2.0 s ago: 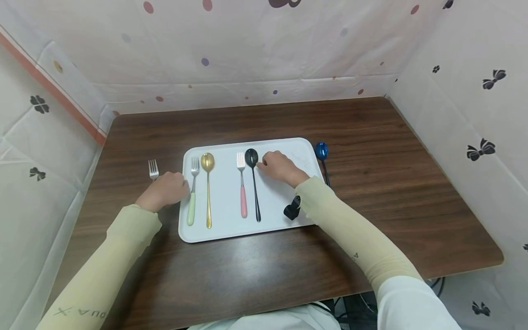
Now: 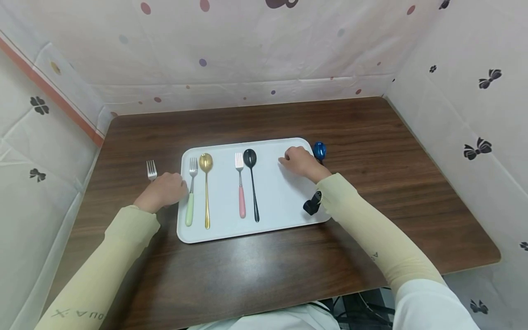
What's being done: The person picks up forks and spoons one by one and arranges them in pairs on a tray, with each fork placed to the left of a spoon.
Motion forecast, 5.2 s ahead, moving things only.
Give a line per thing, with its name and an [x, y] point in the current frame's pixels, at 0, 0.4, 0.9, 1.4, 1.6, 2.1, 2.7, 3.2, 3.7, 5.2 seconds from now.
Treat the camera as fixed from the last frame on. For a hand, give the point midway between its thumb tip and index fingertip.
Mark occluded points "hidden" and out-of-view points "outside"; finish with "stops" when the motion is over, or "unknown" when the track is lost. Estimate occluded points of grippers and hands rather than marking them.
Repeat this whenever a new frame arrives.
left hand: [181, 190] [181, 190] [181, 190] [181, 190] [181, 190] [181, 190] [182, 186] [175, 184] [162, 186] [149, 197]
right hand: [284, 162] [293, 162] [303, 162] [317, 162] stops

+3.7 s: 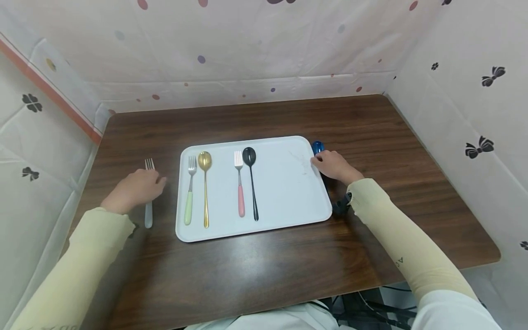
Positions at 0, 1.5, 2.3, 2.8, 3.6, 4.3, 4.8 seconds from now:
fork with light blue handle: [149, 192] [149, 193] [154, 189] [160, 185] [175, 180] [190, 176] [198, 172]
left hand: [160, 185] [147, 197] [153, 193] [159, 190] [174, 185] [189, 180] [196, 176]

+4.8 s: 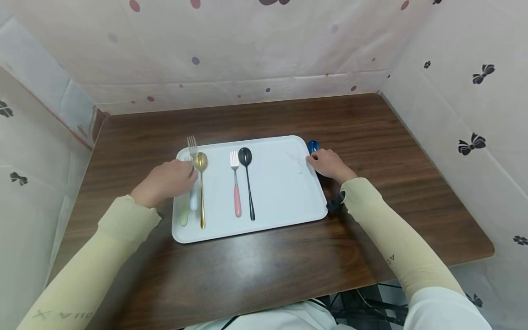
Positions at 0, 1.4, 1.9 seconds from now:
fork with light blue handle: [194, 172] [223, 167] [232, 166]
left hand: [192, 177] [222, 172] [231, 172]

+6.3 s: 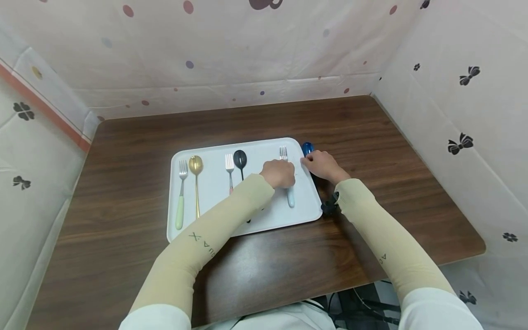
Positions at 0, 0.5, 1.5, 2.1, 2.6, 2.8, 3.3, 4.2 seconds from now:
left hand: [292, 178] [291, 176] [289, 177] [281, 170] [264, 172] [255, 172] [227, 174] [199, 176]
right hand: [306, 166] [306, 165] [311, 162] stops

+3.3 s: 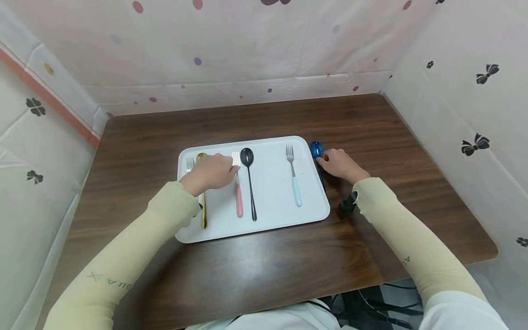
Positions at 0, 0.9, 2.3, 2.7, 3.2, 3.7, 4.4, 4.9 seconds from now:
metallic blue spoon: [321, 171] [323, 170] [329, 171] [326, 170] [317, 171] [312, 175] stops
left hand: [234, 172] [206, 174] [180, 179] [179, 181] stops
right hand: [323, 164] [323, 164] [328, 161] [324, 159] [315, 162] [310, 165] stops

